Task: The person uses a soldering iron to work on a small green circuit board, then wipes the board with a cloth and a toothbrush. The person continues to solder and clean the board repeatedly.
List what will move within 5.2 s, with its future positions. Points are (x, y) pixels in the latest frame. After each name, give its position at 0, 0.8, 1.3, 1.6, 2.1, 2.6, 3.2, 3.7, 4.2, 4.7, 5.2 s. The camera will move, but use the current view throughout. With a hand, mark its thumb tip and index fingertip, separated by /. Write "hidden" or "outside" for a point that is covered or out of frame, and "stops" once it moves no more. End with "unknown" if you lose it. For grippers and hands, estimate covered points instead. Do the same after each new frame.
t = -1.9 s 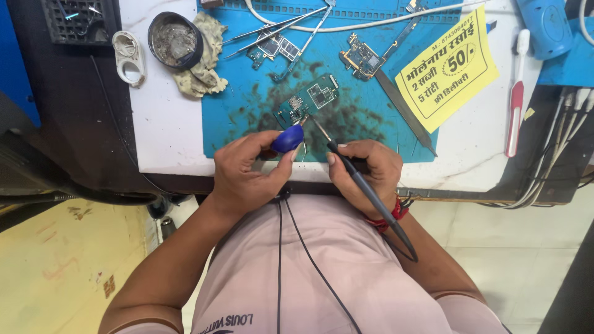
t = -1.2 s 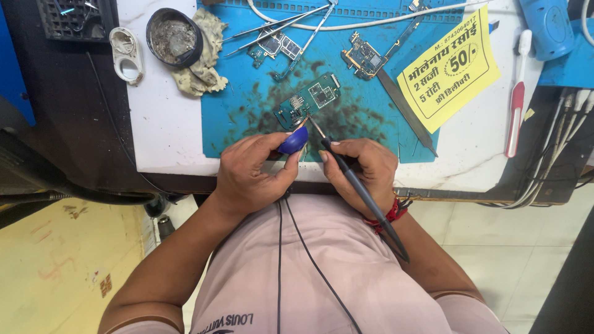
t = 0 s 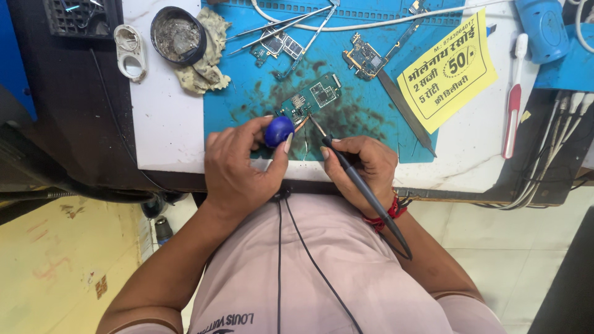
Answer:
blue desoldering wick spool: (279, 131) (276, 119) stops
left hand: (284, 146)/(271, 123) (303, 139)/(296, 115) stops

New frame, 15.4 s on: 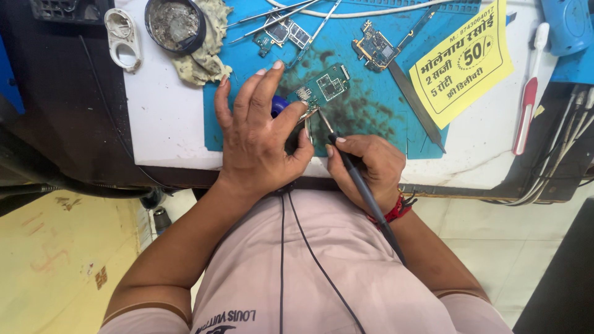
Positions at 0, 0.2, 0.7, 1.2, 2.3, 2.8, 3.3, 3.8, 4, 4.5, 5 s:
left hand: (306, 134)/(300, 110) (307, 133)/(299, 110) (306, 132)/(300, 110) (307, 133)/(300, 112) (306, 132)/(300, 109) (306, 132)/(300, 110) (307, 132)/(299, 110) (306, 133)/(301, 110) (306, 133)/(300, 111) (308, 134)/(301, 110) (312, 145)/(300, 108)

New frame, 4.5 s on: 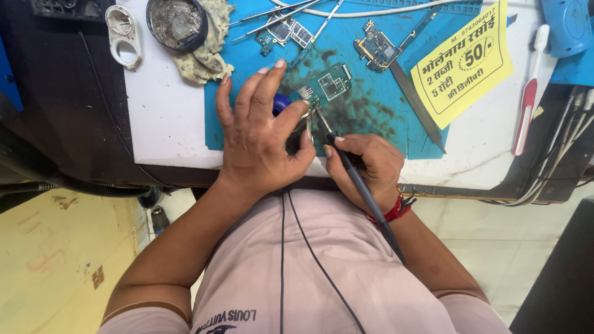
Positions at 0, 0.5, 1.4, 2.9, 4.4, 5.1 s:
blue desoldering wick spool: (280, 105) (279, 103) (278, 104) (277, 110) (277, 132) (278, 131)
left hand: (308, 134)/(301, 109) (313, 145)/(301, 108) (338, 165)/(300, 105) (287, 141)/(273, 96) (270, 146)/(275, 144) (275, 146)/(276, 140)
right hand: (328, 149)/(341, 143) (324, 155)/(336, 147) (321, 160)/(337, 148) (337, 147)/(350, 144) (320, 156)/(333, 151) (319, 155)/(329, 149)

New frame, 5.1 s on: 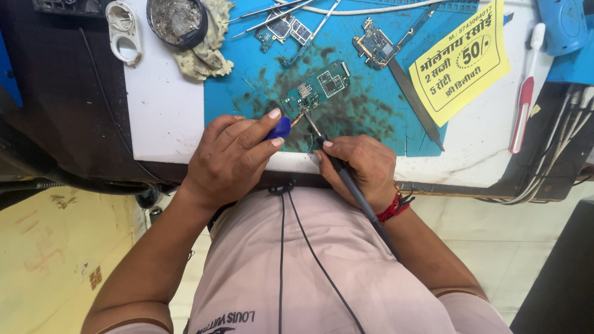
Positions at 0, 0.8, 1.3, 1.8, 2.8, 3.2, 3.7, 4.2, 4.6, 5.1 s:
left hand: (275, 144)/(276, 138) (288, 145)/(278, 110) (297, 144)/(285, 118) stops

